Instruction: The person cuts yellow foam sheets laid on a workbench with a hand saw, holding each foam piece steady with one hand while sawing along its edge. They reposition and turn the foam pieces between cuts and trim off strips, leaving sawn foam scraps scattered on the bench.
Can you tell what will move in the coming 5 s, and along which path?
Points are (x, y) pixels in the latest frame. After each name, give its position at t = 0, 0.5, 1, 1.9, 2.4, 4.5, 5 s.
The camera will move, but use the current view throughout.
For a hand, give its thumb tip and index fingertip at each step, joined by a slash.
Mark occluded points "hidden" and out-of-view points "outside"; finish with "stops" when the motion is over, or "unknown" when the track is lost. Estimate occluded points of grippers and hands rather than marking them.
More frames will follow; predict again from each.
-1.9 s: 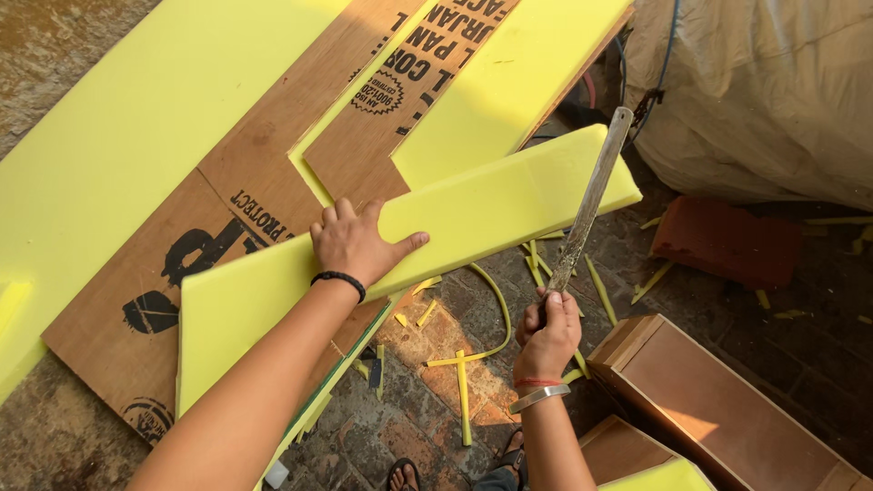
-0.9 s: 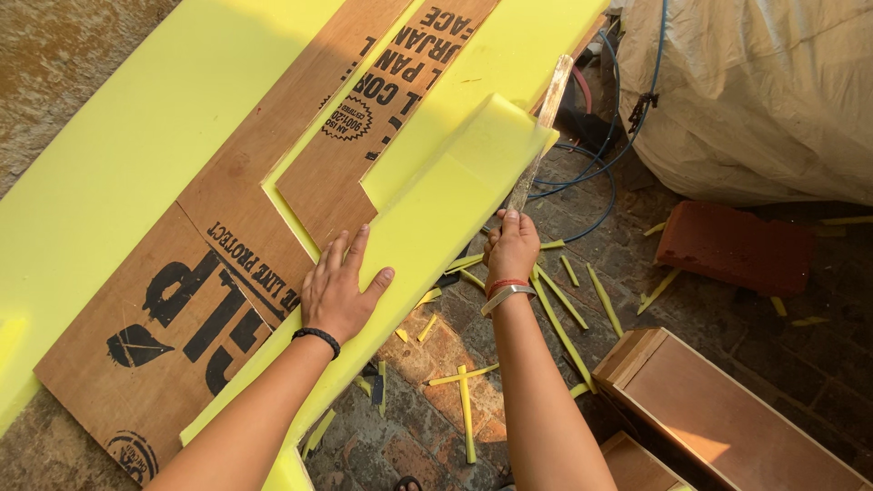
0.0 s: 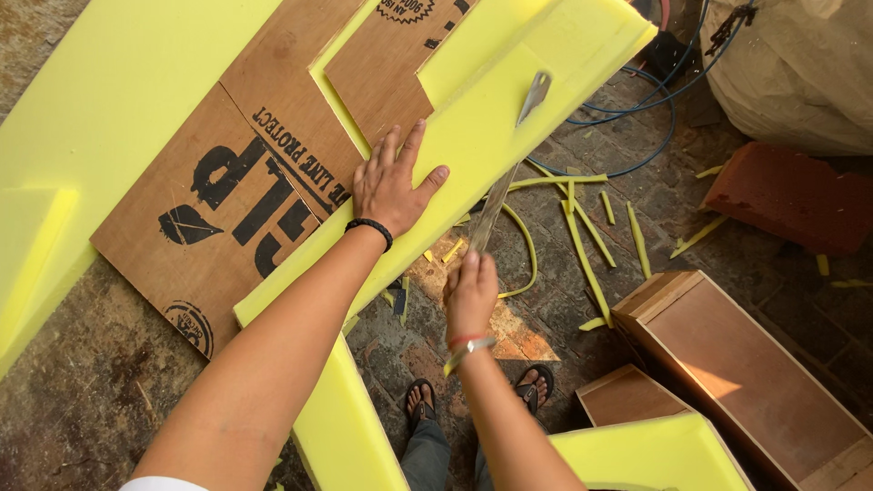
long metal saw blade: (503, 183) (456, 245) (461, 235) (409, 193) (395, 292) (418, 428) outside
L-shaped yellow foam piece: (396, 239) (393, 242) (389, 239) (351, 227) (342, 242) hidden hidden
left hand: (446, 170)/(418, 121) (439, 150)/(420, 111) (400, 193)/(390, 142) (320, 252)/(293, 216) (310, 245)/(292, 212) unknown
right hand: (475, 249)/(461, 256) (434, 299)/(423, 304) (438, 326)/(425, 330) (409, 302)/(400, 313) (408, 349)/(404, 359) outside outside

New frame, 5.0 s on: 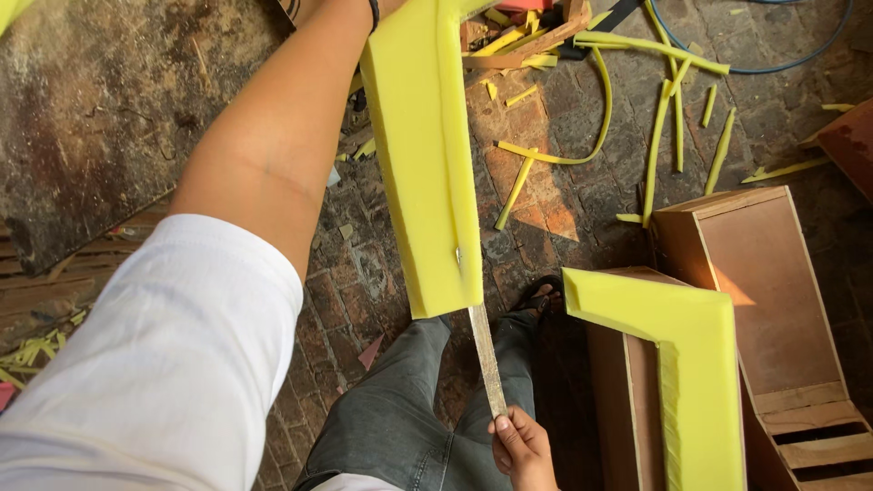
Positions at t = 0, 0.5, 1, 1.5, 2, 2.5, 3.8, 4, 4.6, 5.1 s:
long metal saw blade: (482, 341) (671, 296) (561, 258) outside (567, 20) (490, 157) (669, 151) (719, 409) outside outside
L-shaped yellow foam piece: hidden (445, 4) outside outside outside outside outside (484, 155) outside outside
right hand: (495, 389)/(489, 402) (570, 380)/(552, 383) (462, 299)/(461, 296) (577, 75)/(559, 81) (519, 147)/(498, 157) (479, 203)/(463, 211) (578, 250)/(568, 250) (598, 445)/(585, 433) outside outside

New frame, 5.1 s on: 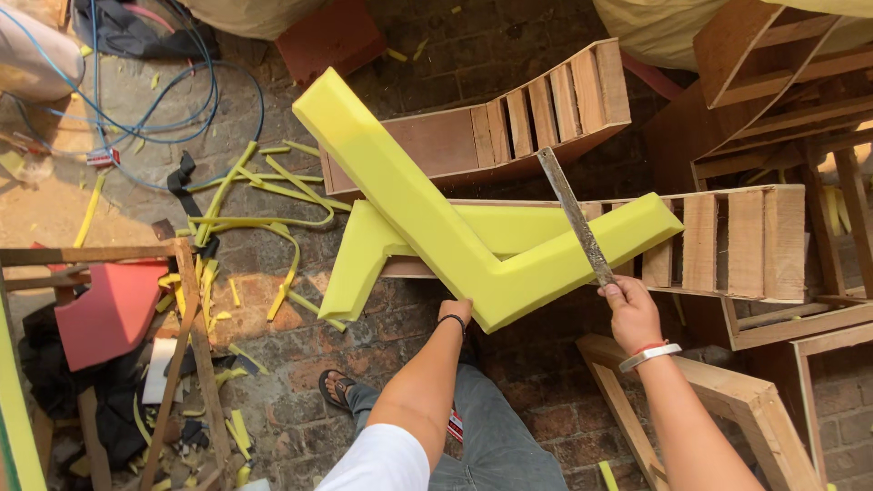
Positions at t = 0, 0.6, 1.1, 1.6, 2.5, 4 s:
long metal saw blade: (574, 218) (305, 215) outside outside outside (42, 408)
foam sheet topped with printed plywood cutouts: (14, 409) (14, 409) outside outside (12, 335) (12, 335)
left hand: (479, 294)/(458, 298) (320, 308)/(321, 301) outside/(31, 472) outside (59, 463)/outside outside
right hand: (611, 285)/(607, 282) (370, 261)/(369, 262) (78, 355)/(92, 364) outside/(15, 336) outside (137, 442)/(121, 410)

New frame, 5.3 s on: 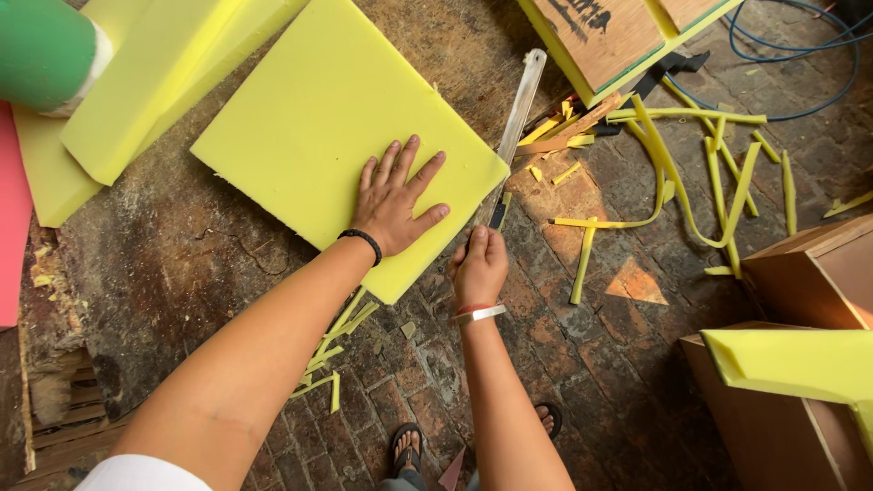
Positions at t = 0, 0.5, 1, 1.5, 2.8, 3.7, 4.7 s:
long metal saw blade: (513, 136) (452, 251) (393, 326) (482, 323) (407, 278) (360, 327) (495, 347)
tapered plywood panel with yellow foam face: (348, 143) (353, 156) (364, 163) (362, 155) (335, 223) (332, 225) (307, 233)
left hand: (446, 208)/(440, 153) (452, 201)/(450, 153) (452, 192)/(456, 142) (383, 258)/(405, 185) (423, 196)/(408, 141) (345, 263)/(343, 210) (402, 292)/(397, 241)
right hand: (470, 252)/(455, 262) (417, 321)/(406, 329) (366, 373)/(351, 380) (406, 386)/(391, 387) (387, 318)/(374, 321) (328, 394)/(318, 402) (426, 421)/(414, 417)

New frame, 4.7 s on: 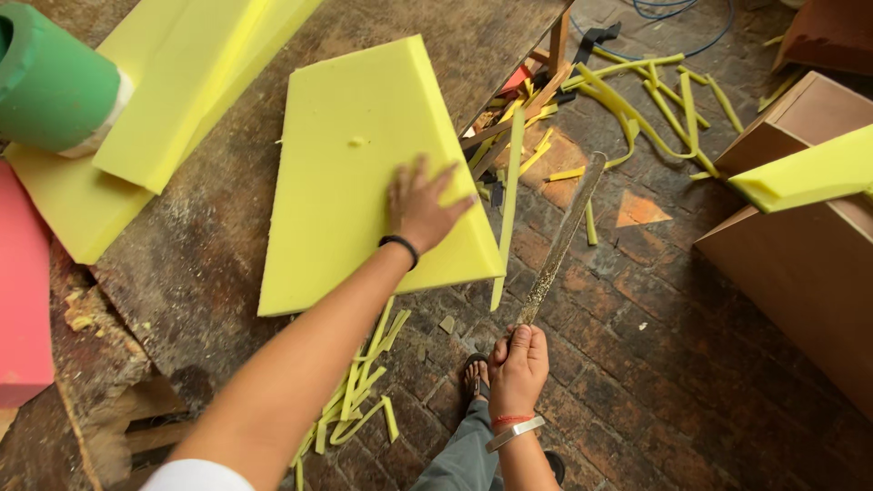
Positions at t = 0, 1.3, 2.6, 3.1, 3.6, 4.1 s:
long metal saw blade: (563, 239) (505, 145) (473, 234) (500, 253) (564, 181) (532, 143)
tapered plywood panel with yellow foam face: (371, 175) (390, 177) (394, 163) (387, 170) (404, 185) (414, 182)
left hand: (472, 203)/(452, 164) (490, 93)/(479, 78) (441, 160)/(439, 127) (442, 158)/(427, 126) (494, 158)/(472, 103) (487, 142)/(458, 93)
right hand: (522, 335)/(508, 337) (505, 204)/(493, 216) (478, 334)/(468, 348) (489, 346)/(477, 354) (551, 265)/(535, 272) (519, 209)/(505, 216)

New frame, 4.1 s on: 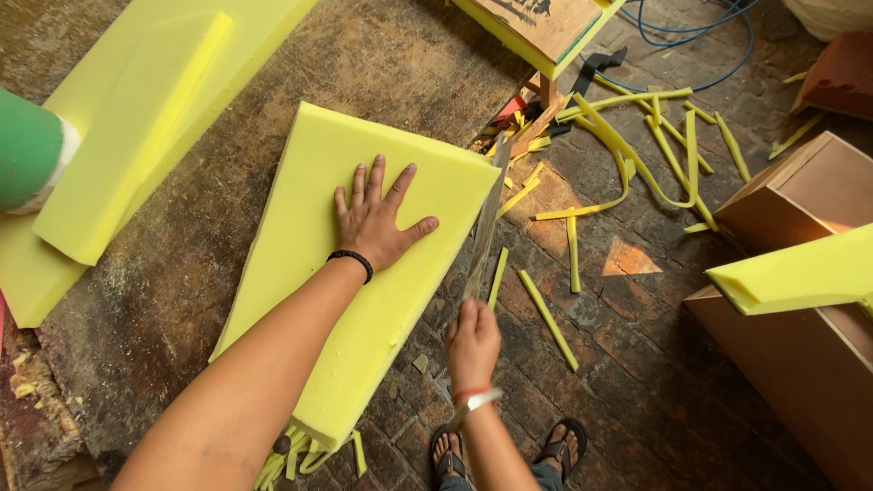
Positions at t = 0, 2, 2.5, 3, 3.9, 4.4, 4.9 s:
long metal saw blade: (487, 225) (358, 424) (364, 425) (592, 370) outside outside outside
tapered plywood panel with yellow foam face: (355, 266) hidden (413, 231) (395, 243) (702, 325) outside outside
right hand: (468, 298)/(454, 304) outside outside (575, 485)/outside outside outside outside

